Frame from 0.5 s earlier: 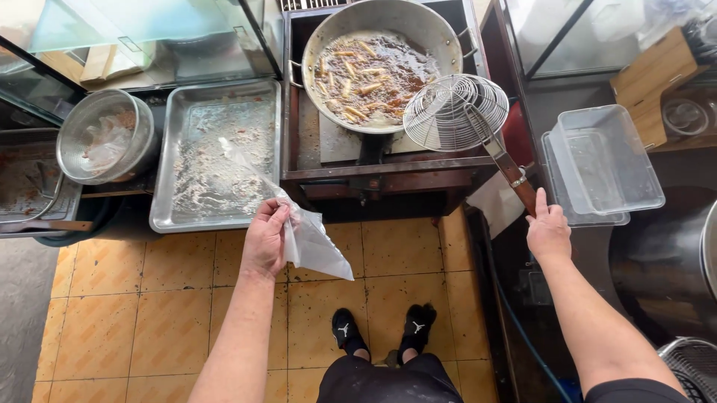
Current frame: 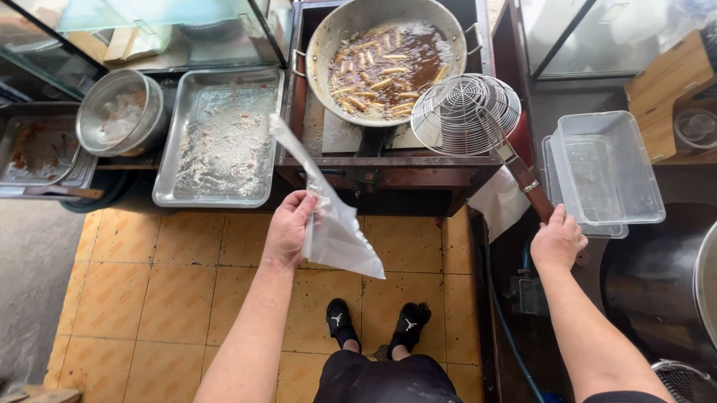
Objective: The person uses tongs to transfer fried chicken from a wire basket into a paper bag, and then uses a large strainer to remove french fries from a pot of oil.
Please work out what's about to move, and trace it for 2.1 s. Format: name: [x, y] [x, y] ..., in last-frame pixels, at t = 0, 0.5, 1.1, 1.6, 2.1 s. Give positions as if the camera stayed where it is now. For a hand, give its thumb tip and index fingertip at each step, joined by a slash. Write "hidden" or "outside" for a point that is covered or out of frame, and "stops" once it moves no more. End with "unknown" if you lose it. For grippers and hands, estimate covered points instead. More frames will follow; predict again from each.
translucent white bag: [334, 233] [364, 222] [381, 244] [281, 236] [151, 245]
wire strainer with wooden handle: [486, 131] [491, 127] [487, 114] stops
left hand: [308, 196]/[312, 196] [333, 194]/[335, 194] [348, 207]/[350, 209] [240, 239]/[242, 238] [135, 258]/[130, 259]
right hand: [540, 224]/[563, 203] [547, 229]/[569, 207] [353, 208]/[355, 206] [260, 226]/[262, 225] [162, 197]/[158, 202]

